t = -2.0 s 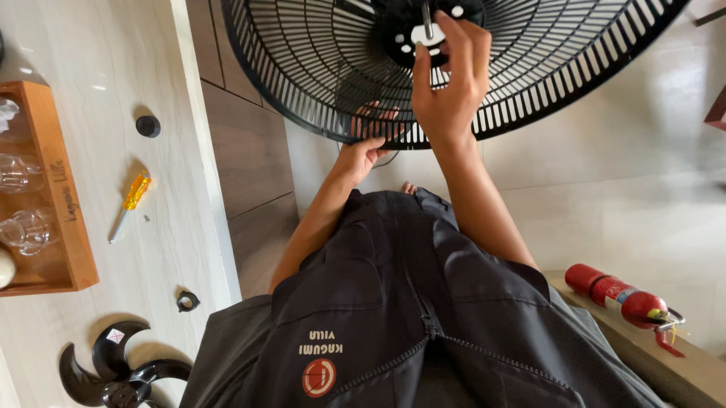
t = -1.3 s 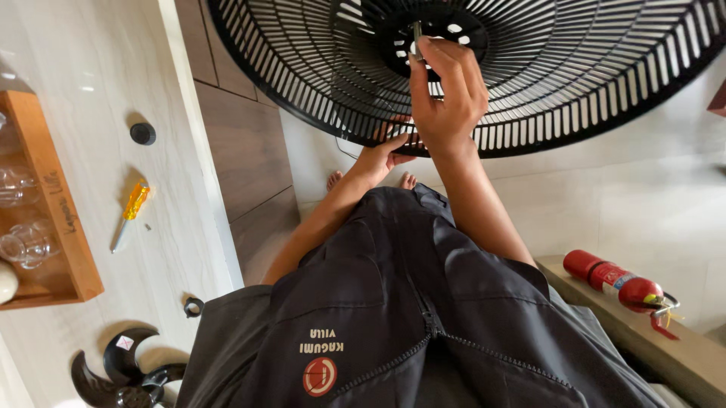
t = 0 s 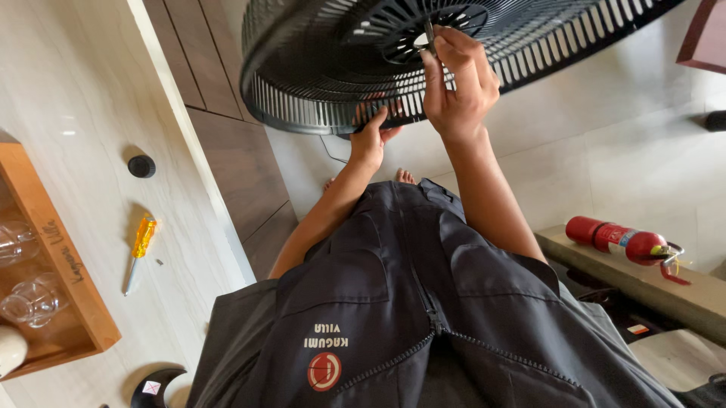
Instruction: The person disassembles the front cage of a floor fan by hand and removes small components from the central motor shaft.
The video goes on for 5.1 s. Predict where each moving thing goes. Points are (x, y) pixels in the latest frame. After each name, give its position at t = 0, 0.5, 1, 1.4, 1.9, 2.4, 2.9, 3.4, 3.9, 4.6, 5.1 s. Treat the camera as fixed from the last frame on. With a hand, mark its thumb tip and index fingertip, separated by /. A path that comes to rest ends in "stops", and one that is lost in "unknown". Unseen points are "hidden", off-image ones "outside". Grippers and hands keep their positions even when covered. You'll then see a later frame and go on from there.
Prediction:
black round fan grille: (414, 43) (424, 45) (408, 45) (400, 42) (396, 39) (394, 42) (389, 42) (380, 41) (379, 46) (368, 42) (378, 39)
left hand: (385, 109)/(386, 102) (391, 113)/(391, 105) (381, 117)/(381, 109) (375, 119)/(374, 112) (372, 121)/(370, 113) (370, 117)/(369, 107) (357, 115)/(354, 104) (357, 107)/(353, 93) (353, 105)/(350, 94) (348, 104)/(343, 93) (349, 97)/(341, 83)
right hand: (429, 47)/(438, 41) (447, 37)/(451, 31) (441, 24)/(449, 27) (430, 12)/(431, 25) (416, 22)/(424, 28) (414, 23)/(421, 35) (410, 28)/(419, 35) (431, 37)/(434, 45) (402, 10)/(417, 11) outside/(403, 31) (403, 16)/(417, 11)

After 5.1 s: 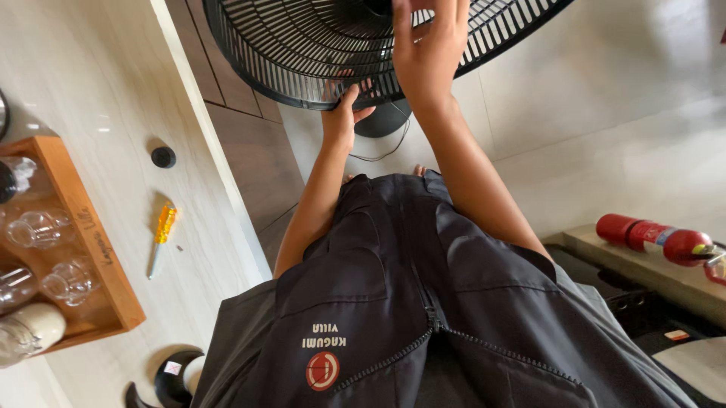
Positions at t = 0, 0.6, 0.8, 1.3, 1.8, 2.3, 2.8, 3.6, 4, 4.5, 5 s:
black round fan grille: (380, 25) (385, 22) (384, 14) outside outside outside (404, 16) (384, 23) (395, 13) (402, 3) (420, 20)
left hand: (355, 87)/(347, 72) (329, 81)/(324, 56) (308, 52)/(299, 24) (342, 27)/outside (317, 36)/outside (312, 108)/(271, 38) (277, 79)/(271, 69) (260, 27)/(259, 16) (254, 21)/(253, 8) (255, 21)/(244, 14) (257, 38)/(261, 32)
right hand: outside outside outside outside outside outside outside (428, 13)/outside (398, 17)/outside outside (426, 24)/(434, 16)

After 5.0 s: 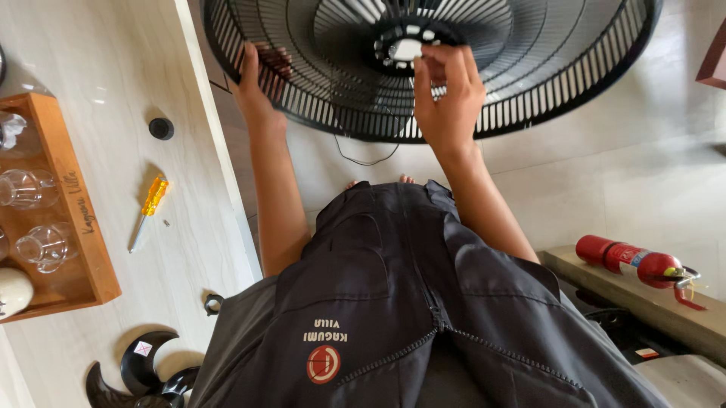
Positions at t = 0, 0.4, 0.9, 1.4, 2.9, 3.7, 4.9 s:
black round fan grille: (414, 51) (410, 55) (424, 62) (417, 57) (431, 39) (424, 37) (422, 37)
left hand: (247, 49)/(252, 41) (226, 45)/(248, 51) (233, 6)/(249, 10) (229, 6)/(232, 5) (309, 29)/(306, 19) (291, 12)/(284, 5) (291, 12)/(291, 7)
right hand: (419, 60)/(427, 54) (524, 75)/(521, 75) (620, 43)/(601, 40) (592, 31)/(560, 43) (600, 15)/(564, 22) (560, 25)/(529, 30) (543, 33)/(520, 34)

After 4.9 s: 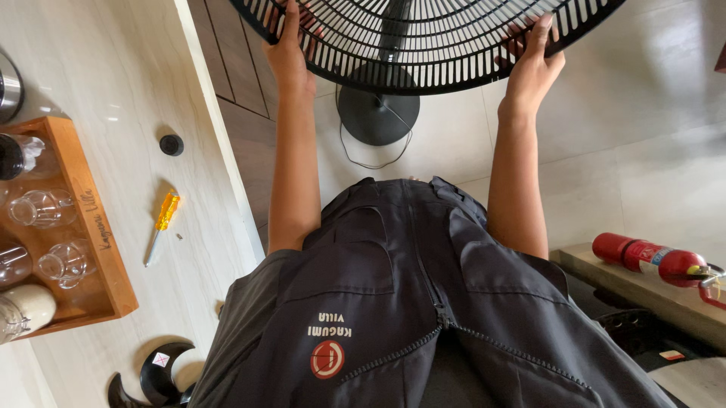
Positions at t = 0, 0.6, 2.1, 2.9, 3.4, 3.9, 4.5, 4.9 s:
black round fan grille: (420, 25) (415, 27) (286, 5) (286, 5) (286, 5) (286, 5) (286, 5) (422, 50)
left hand: (292, 8)/(292, 3) (295, 19)/(287, 11) (359, 9)/(389, 19) (336, 47)/(354, 46) (333, 59)/(348, 59) (328, 55)/(341, 53) (390, 117)/(386, 143) (367, 87)/(356, 78)
right hand: (547, 21)/(524, 24) outside/(401, 6) (377, 39)/(371, 45) (366, 71)/(374, 43) (358, 59)/(364, 52) (385, 60)/(386, 52) (396, 85)/(393, 106) (395, 105)/(388, 120)

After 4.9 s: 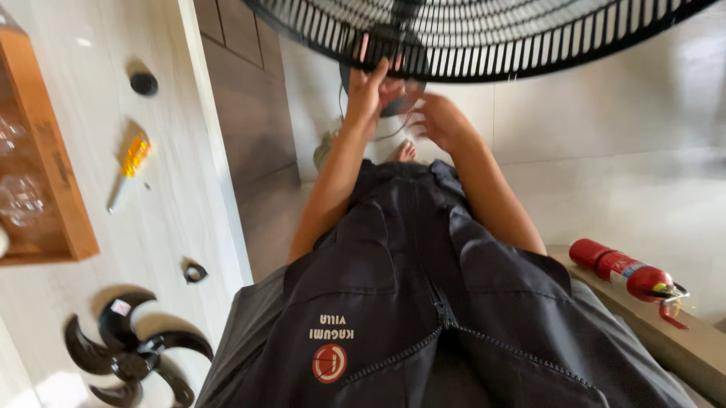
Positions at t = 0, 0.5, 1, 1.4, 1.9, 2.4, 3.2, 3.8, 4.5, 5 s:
black round fan grille: (454, 23) outside outside outside outside outside outside outside outside outside
left hand: (384, 62)/(374, 51) (367, 42)/(364, 30) (302, 19)/(299, 1) outside (357, 46)/(363, 33) (332, 50)/(339, 36) (344, 35)/(333, 15) (351, 35)/(356, 10) (370, 37)/(365, 11) (356, 17)/outside
right hand: (411, 86)/(401, 102) (410, 45)/(407, 22) (424, 68)/(420, 52) (462, 65)/(457, 51) (454, 61)/(462, 37) (467, 43)/(490, 19) (448, 42)/(471, 10) (482, 40)/(482, 27) (499, 33)/(507, 22) (499, 40)/(507, 26)

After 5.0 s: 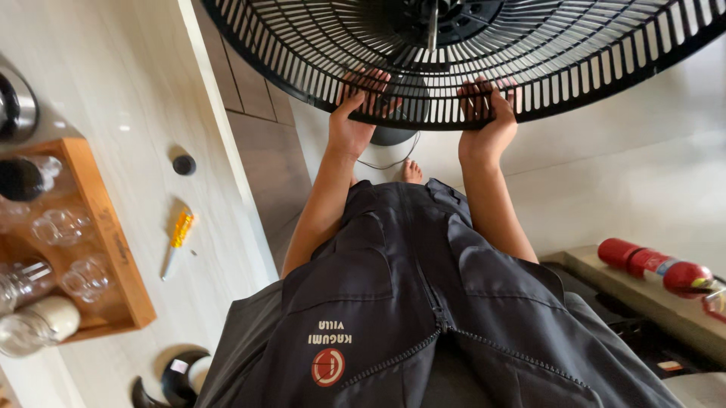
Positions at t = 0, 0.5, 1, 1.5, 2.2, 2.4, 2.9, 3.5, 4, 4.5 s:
black round fan grille: (442, 36) (420, 33) (412, 29) (412, 36) (407, 33) (415, 35) (409, 35) (402, 32) (403, 36) (402, 43)
left hand: (363, 95)/(364, 71) (337, 83)/(338, 60) (338, 89)/(335, 62) (328, 103)/(329, 71) (363, 104)/(361, 73) (373, 107)/(377, 80) (344, 97)/(342, 75) (308, 84)/(308, 65) (314, 92)/(307, 70) (317, 99)/(312, 77)
right hand: (499, 94)/(504, 78) (469, 92)/(474, 79) (468, 82)/(465, 74) (482, 81)/(486, 61) (514, 75)/(519, 48) (479, 88)/(470, 70) (491, 65)/(485, 64) (487, 62)/(483, 63) (490, 69)/(488, 67) (490, 80)/(486, 73)

